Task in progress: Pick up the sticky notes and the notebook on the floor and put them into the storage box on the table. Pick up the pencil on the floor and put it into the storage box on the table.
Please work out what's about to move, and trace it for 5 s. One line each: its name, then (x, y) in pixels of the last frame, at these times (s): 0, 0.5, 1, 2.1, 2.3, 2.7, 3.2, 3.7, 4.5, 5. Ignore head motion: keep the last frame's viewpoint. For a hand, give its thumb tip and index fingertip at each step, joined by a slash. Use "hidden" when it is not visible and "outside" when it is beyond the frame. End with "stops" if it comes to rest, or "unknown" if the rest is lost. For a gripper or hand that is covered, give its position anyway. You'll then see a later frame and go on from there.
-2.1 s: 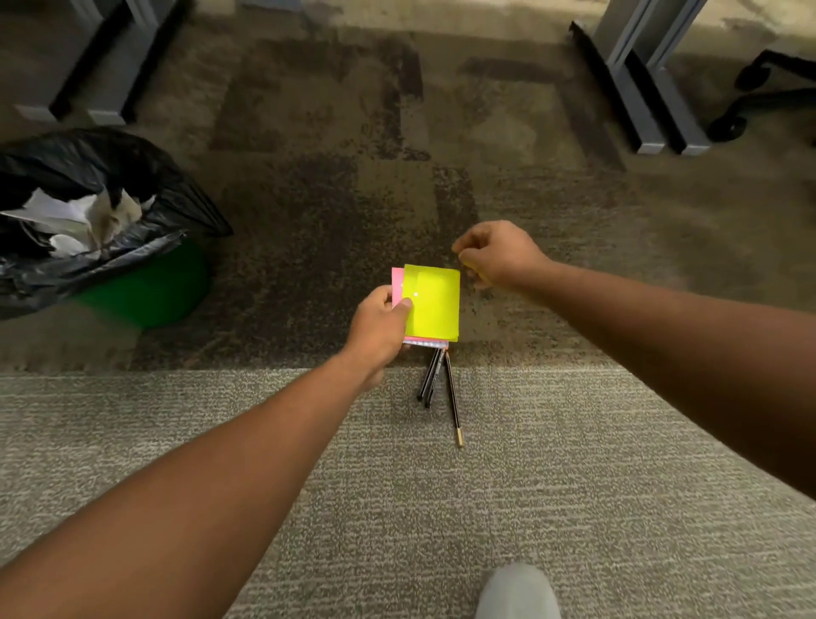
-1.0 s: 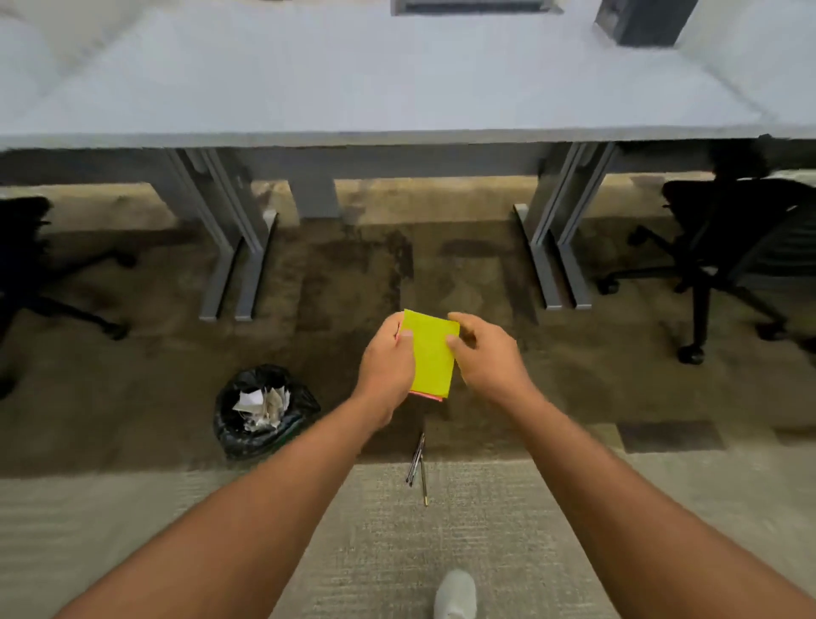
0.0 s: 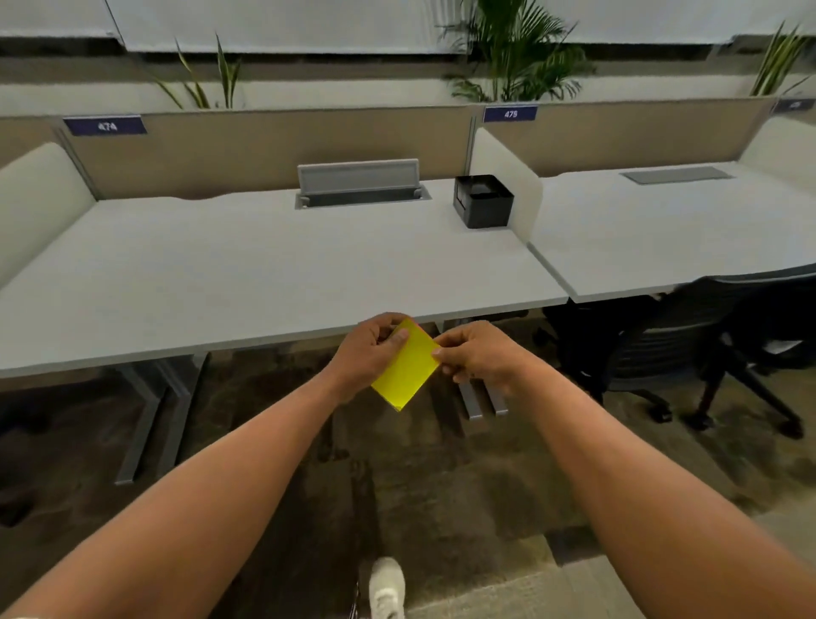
stack of yellow and pink sticky notes with small notebook: (408, 365) (449, 228) (465, 198) (494, 160) (489, 168) (486, 177) hidden hidden (494, 180) (494, 180)
left hand: (411, 326)/(416, 321) (426, 214)/(428, 220) (449, 184)/(448, 190) (417, 160)/(419, 168) (413, 162)/(415, 170) (412, 166)/(414, 173) (413, 161)/(417, 168) (416, 157)/(419, 162) (387, 205)/(381, 203) (327, 259)/(320, 251)
right hand: (438, 351)/(429, 352) (474, 221)/(468, 221) (487, 188)/(483, 195) (505, 155)/(506, 155) (499, 163)/(500, 162) (491, 175)/(495, 174) (488, 165)/(488, 166) (488, 159)/(486, 163) (430, 184)/(425, 183) (357, 245)/(350, 234)

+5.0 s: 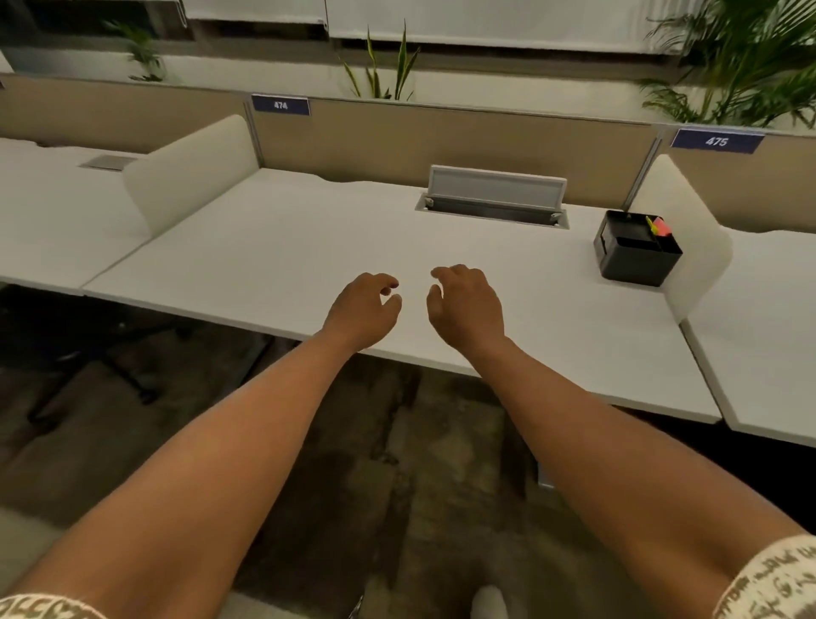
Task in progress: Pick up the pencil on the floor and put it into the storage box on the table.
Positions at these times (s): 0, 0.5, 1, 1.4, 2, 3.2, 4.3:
left hand: (396, 293)/(394, 280) (306, 389)/(300, 371) (277, 515)/(268, 490) (280, 583)/(281, 572) outside outside outside
right hand: (433, 286)/(433, 269) (369, 375)/(369, 360) (346, 485)/(344, 460) (338, 561)/(332, 529) outside/(345, 598) outside (365, 613)/outside

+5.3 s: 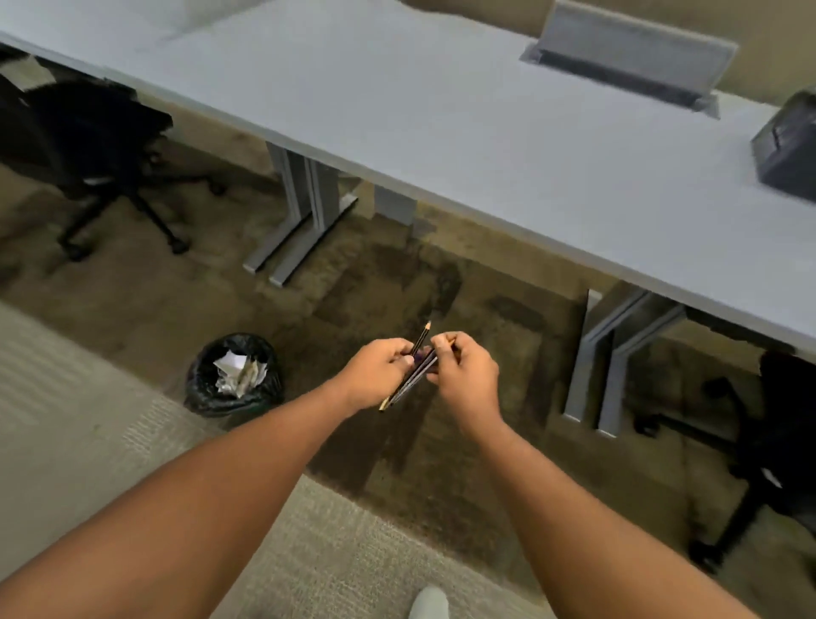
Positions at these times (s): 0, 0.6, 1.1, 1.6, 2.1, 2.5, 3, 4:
bunch of black pencils: (409, 373) (603, 215) (640, 71) (692, 24) outside outside outside outside
left hand: (408, 363)/(418, 368) (540, 244)/(560, 251) (607, 131)/(589, 155) (656, 96)/(630, 102) (783, 47)/(748, 61) outside/(807, 18) (752, 39)/(738, 48) (707, 56)/(700, 61)
right hand: (437, 341)/(428, 350) (568, 219)/(554, 238) (628, 100)/(614, 117) (695, 71)/(673, 89) (815, 22)/(797, 38) outside outside outside

